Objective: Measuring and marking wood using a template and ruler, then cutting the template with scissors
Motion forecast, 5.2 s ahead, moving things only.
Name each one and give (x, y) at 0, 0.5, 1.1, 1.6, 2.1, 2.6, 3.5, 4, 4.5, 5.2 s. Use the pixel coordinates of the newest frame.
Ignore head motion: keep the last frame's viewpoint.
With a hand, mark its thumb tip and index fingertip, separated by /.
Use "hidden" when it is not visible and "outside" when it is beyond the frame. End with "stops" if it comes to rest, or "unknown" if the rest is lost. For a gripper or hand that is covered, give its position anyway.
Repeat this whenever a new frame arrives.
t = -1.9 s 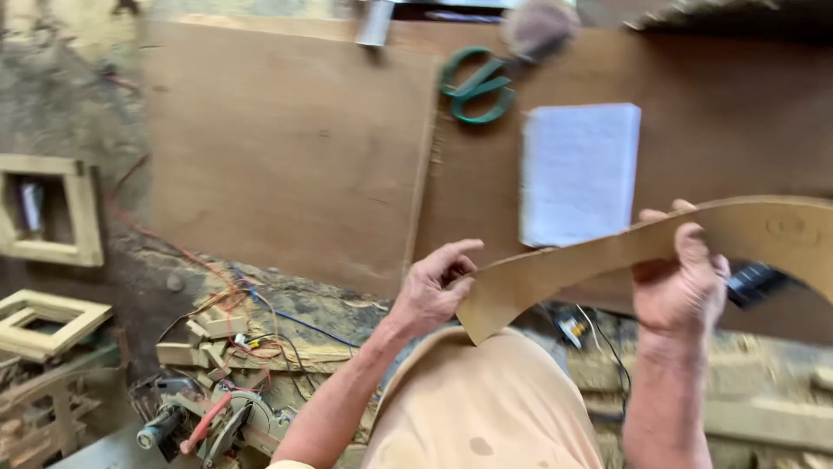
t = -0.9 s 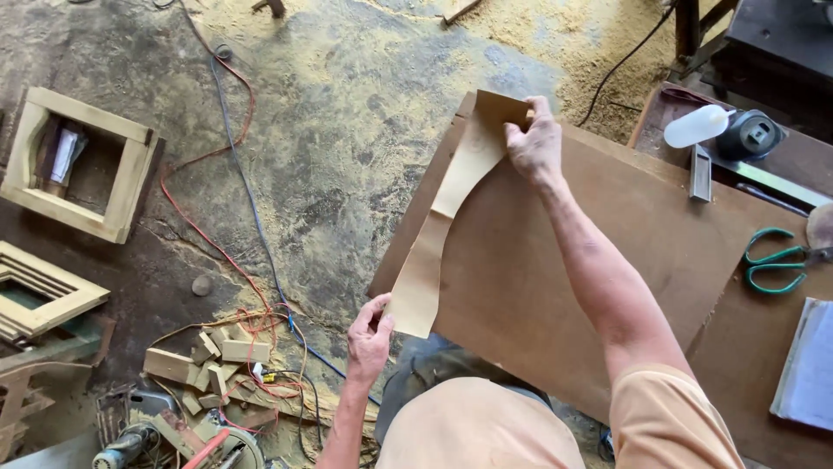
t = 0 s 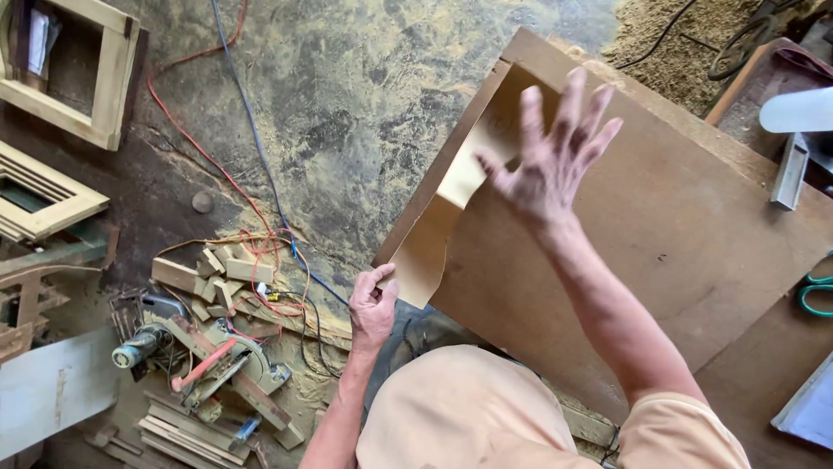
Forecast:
curved tan cardboard template: (452, 198) (447, 225) (441, 210) (455, 192) (470, 175) (480, 161) (455, 163) (450, 160) (438, 151) (419, 138)
left hand: (393, 282)/(391, 267) (391, 288)/(393, 264) (370, 252)/(371, 246) (453, 184)/(482, 153) (461, 160)/(475, 157) (526, 102)/(559, 79) (544, 24)/(553, 25) (529, 72)/(555, 22) (546, 8)/(585, 7) (530, 1)/(533, 1)
right hand: (473, 157)/(537, 87) (487, 239)/(494, 249) (416, 249)/(445, 233) (422, 250)/(455, 225) (416, 247)/(441, 218) (405, 218)/(433, 215) (388, 251)/(406, 278) (386, 251)/(403, 278) (361, 255)/(389, 278) (354, 245)/(379, 270)

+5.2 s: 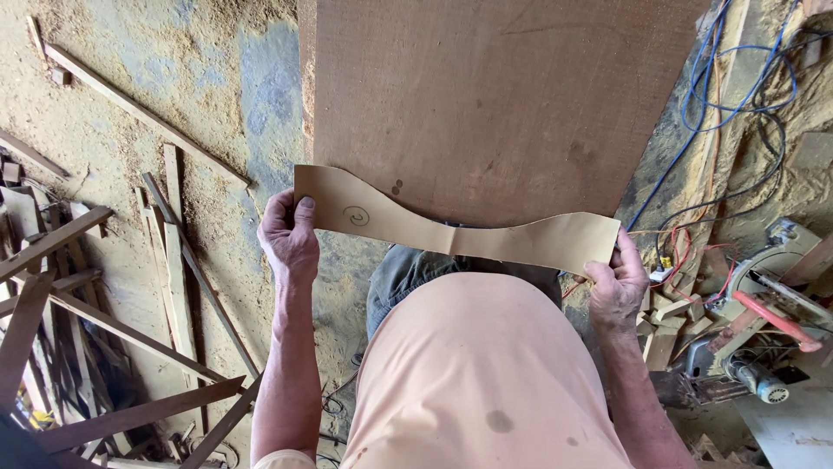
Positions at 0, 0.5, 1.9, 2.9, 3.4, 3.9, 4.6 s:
left hand: (305, 196)/(303, 192) (303, 199)/(289, 173) (409, 212)/(409, 199) (354, 192)/(304, 154) stops
right hand: (587, 263)/(612, 223) (591, 261)/(614, 228) (590, 260)/(613, 227) (587, 260)/(622, 219) (591, 259)/(614, 224) (592, 265)/(603, 238) (595, 264)/(599, 231)

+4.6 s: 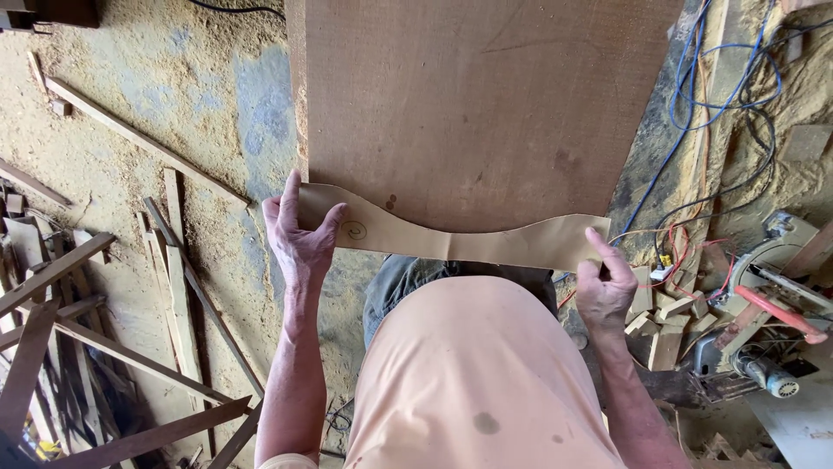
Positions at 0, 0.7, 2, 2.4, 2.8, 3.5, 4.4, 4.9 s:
left hand: (346, 209)/(294, 174) (402, 238)/(375, 198) (370, 256)/(381, 217) (348, 248)/(375, 218) (343, 250)/(374, 217) (336, 247)/(369, 225) (335, 240)/(352, 216) (337, 244)/(352, 215)
right hand: (589, 265)/(591, 233) (535, 244)/(579, 232) (463, 245)/(518, 243) (448, 240)/(513, 230) (479, 246)/(518, 231) (548, 250)/(592, 250) (515, 234)/(599, 249) (515, 234)/(598, 249)

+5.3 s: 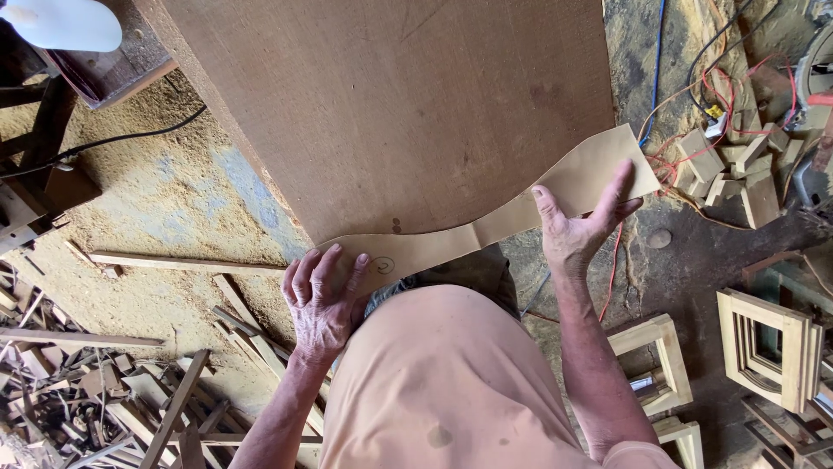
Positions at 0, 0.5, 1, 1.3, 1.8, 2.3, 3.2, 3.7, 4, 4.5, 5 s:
left hand: (370, 292)/(368, 260) (365, 295)/(353, 258) (385, 285)/(357, 252) (398, 280)/(365, 255) (396, 276)/(363, 264) (398, 280)/(365, 271) (393, 283)/(382, 254) (394, 288)/(392, 254) (387, 289)/(381, 251) (383, 290)/(380, 251) (389, 286)/(385, 255)
right hand: (531, 190)/(627, 162) (538, 186)/(619, 156) (539, 187)/(609, 163) (536, 188)/(573, 170) (469, 230)/(575, 169) (473, 229)/(575, 167) (488, 217)/(574, 166) (497, 222)/(587, 154) (488, 223)/(581, 156) (476, 224)/(568, 162) (477, 225)/(569, 163)

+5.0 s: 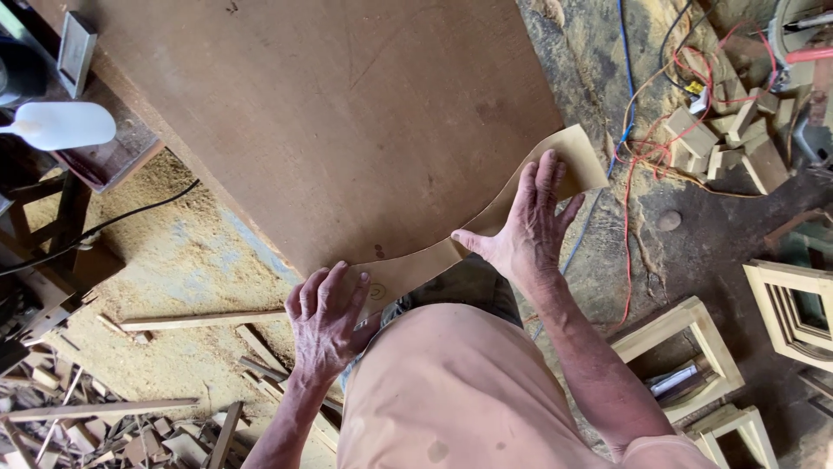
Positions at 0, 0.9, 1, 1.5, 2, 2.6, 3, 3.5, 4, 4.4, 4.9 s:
curved tan cardboard template: (456, 249) (455, 249) (449, 250) (453, 250) (474, 260) (478, 188) (430, 193) (396, 154) (390, 160) (384, 160) (384, 165)
left hand: (381, 308)/(370, 278) (343, 303)/(325, 287) (338, 304)/(323, 290) (332, 306)/(323, 288) (306, 306)/(279, 272) (403, 229)/(382, 227) (368, 224)/(340, 213) (352, 224)/(358, 233) (367, 237)/(358, 222) (383, 215)/(355, 199) (361, 205)/(339, 181)
right hand: (456, 237)/(527, 165) (474, 222)/(533, 166) (478, 213)/(530, 169) (537, 177)/(568, 140) (569, 150)/(569, 110) (520, 140)/(447, 156) (519, 151)/(499, 126) (459, 113)/(460, 122) (408, 167)/(416, 129) (404, 174)/(398, 135) (394, 182)/(407, 123)

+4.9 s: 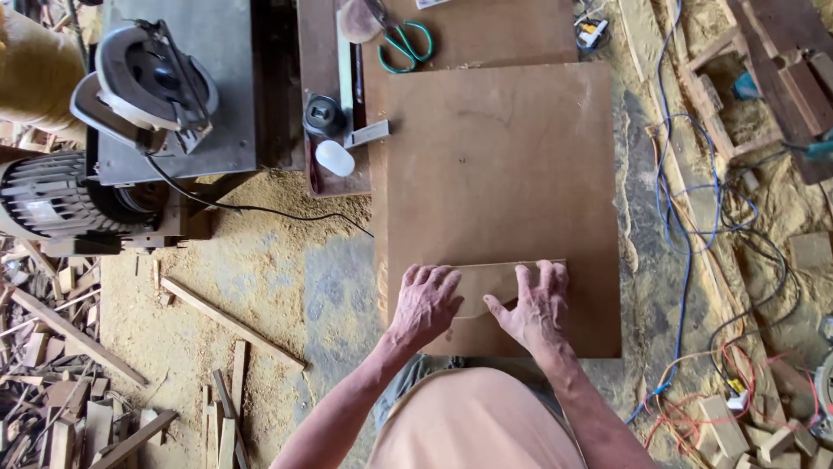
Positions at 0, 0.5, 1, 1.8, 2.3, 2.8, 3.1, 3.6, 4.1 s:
curved tan cardboard template: (492, 284) (491, 279) (493, 277) (494, 282) (493, 279) (494, 273) (495, 279) (502, 287) (509, 287)
blue and black tape measure: (323, 116) (322, 111) (284, 83) (462, 224) (462, 224) (462, 224) (462, 224) (462, 211) (504, 254)
blue ballpoint pen: (358, 76) (358, 76) (358, 76) (358, 76) (360, 71) (358, 73) (411, 144) (520, 290) (530, 288)
left hand: (461, 299)/(460, 276) (321, 107)/(314, 90) (297, 90)/(283, 54) (416, 168)/(439, 138) (356, 75)/(355, 79) (358, 82)/(346, 85) (347, 54)/(347, 61) (503, 271)/(515, 238) (541, 272)/(541, 208)
right hand: (491, 298)/(521, 269) (479, 294)/(516, 262) (460, 301)/(517, 260) (466, 303)/(517, 264) (465, 300)/(517, 263) (466, 296)/(516, 258) (482, 282)/(520, 264) (505, 283)/(524, 276) (497, 300)/(531, 276)

